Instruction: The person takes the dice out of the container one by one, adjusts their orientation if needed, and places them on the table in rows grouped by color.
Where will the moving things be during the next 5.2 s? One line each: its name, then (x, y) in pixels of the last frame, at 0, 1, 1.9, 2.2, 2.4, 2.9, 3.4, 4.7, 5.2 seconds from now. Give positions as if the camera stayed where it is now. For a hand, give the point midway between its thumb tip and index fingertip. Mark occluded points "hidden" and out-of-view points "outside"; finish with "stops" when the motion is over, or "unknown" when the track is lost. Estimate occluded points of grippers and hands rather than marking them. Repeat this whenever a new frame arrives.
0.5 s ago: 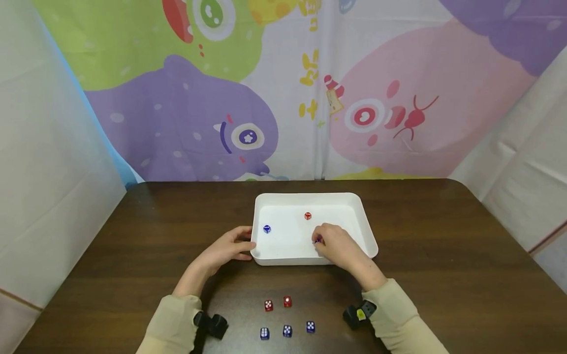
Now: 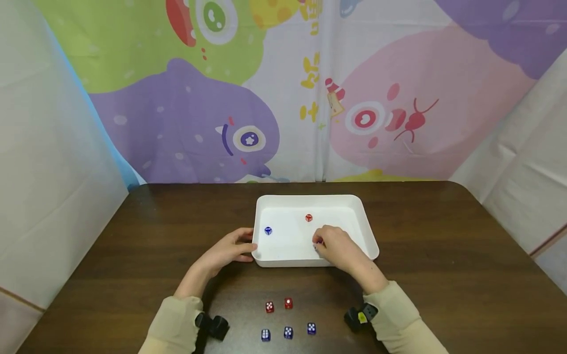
blue die: (319, 244) (320, 250) (322, 295) (326, 319) (327, 326) stops
red die: hidden hidden (324, 236) (324, 236) (324, 236) (324, 236) (324, 236) (322, 241) (317, 254)
right hand: (311, 240) (314, 245) (317, 289) (322, 310) (323, 319) (317, 306) (323, 243) (316, 239) (314, 249)

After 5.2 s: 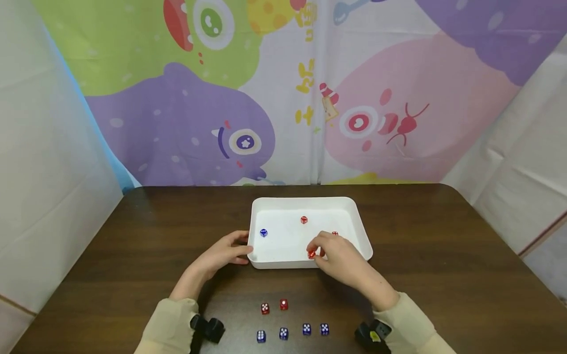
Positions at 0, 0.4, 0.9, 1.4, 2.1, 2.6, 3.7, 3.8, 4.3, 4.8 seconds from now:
red die: (312, 255) (307, 271) (304, 295) (305, 300) stops
red die: (335, 234) (335, 234) (335, 234) (335, 234) (335, 234) (335, 234) (334, 242) (334, 244) (332, 252) (329, 259)
right hand: (309, 250) (303, 266) (301, 288) (304, 289) (327, 239) (329, 230) (328, 240) (328, 241) (327, 249) (324, 257)

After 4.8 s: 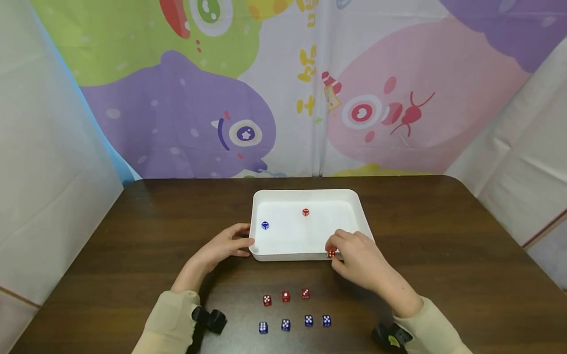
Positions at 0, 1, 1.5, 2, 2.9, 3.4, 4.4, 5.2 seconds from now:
red die: (331, 253) (323, 290) stops
red die: (306, 211) (306, 211) (306, 211) (306, 211) (304, 214) (312, 222) (319, 232) (327, 248)
right hand: (326, 251) (317, 284) (315, 263) (308, 228) (301, 218) (307, 222) (313, 229) (320, 244)

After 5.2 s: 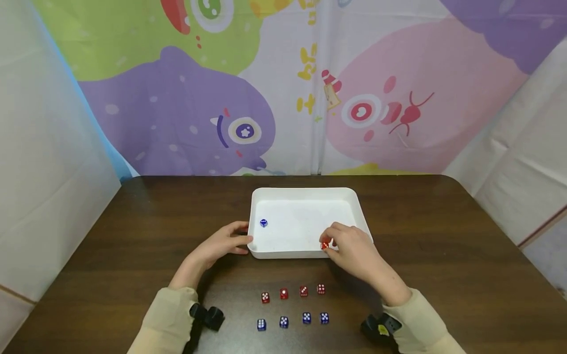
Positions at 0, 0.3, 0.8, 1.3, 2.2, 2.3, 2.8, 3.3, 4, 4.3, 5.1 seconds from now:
red die: (325, 246) (327, 253) (330, 267) (337, 283) (337, 287) stops
right hand: (318, 242) (322, 249) (324, 264) (333, 277) (329, 274) (328, 272) (309, 240) (287, 223) (264, 223) (262, 225) (271, 229)

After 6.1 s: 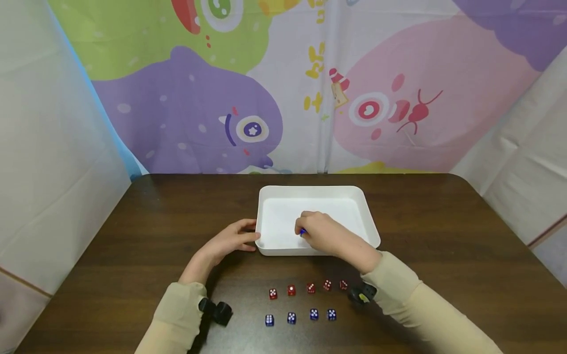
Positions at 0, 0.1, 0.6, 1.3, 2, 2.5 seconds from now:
blue die: (303, 231) (307, 233) (322, 243) (335, 267) (341, 286) (346, 300)
right hand: (296, 231) (300, 232) (314, 241) (327, 262) (333, 281) (341, 294)

